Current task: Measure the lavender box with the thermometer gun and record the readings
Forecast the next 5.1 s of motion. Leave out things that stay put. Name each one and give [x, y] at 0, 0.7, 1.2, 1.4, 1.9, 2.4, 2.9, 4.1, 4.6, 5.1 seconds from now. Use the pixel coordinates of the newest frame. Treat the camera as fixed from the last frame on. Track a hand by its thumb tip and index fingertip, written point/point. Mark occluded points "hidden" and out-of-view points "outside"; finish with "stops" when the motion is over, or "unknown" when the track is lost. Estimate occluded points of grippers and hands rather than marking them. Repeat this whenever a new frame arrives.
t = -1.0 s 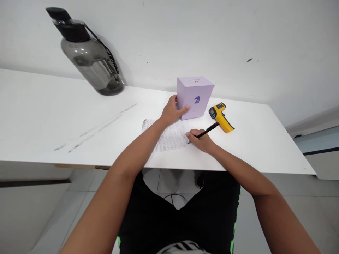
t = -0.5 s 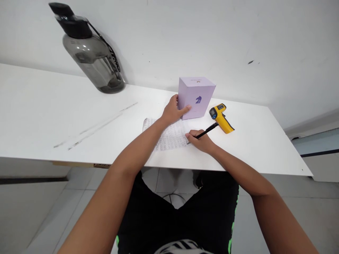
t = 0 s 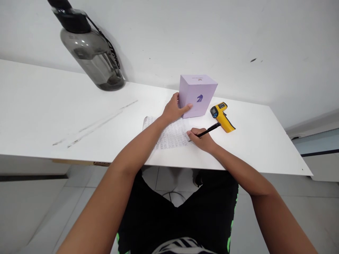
lavender box: [197, 96] [197, 97] [197, 96] [197, 96] [196, 97] [195, 96] [195, 95] [194, 95] [186, 94] [188, 94]
black pen: [205, 132] [205, 131] [205, 131] [205, 131] [209, 132] [202, 140] [189, 130] stops
yellow thermometer gun: [221, 116] [221, 116] [221, 116] [221, 116] [221, 116] [221, 116] [221, 116] [220, 113] [231, 106] [211, 114]
left hand: [193, 105]/[184, 94] [193, 105]/[182, 94] [193, 105]/[181, 90] [192, 105]/[180, 88] [192, 105]/[182, 91] [191, 102]/[181, 92] [190, 102]/[181, 93] [193, 112]/[178, 97] [187, 100]/[173, 94] [188, 102]/[176, 95]
right hand: [183, 130]/[196, 138] [183, 129]/[197, 137] [184, 129]/[197, 137] [184, 130]/[198, 136] [188, 127]/[195, 138] [188, 129]/[189, 126] [197, 126]/[194, 119] [212, 118]/[218, 119] [228, 102]/[221, 109] [194, 121]/[201, 121]

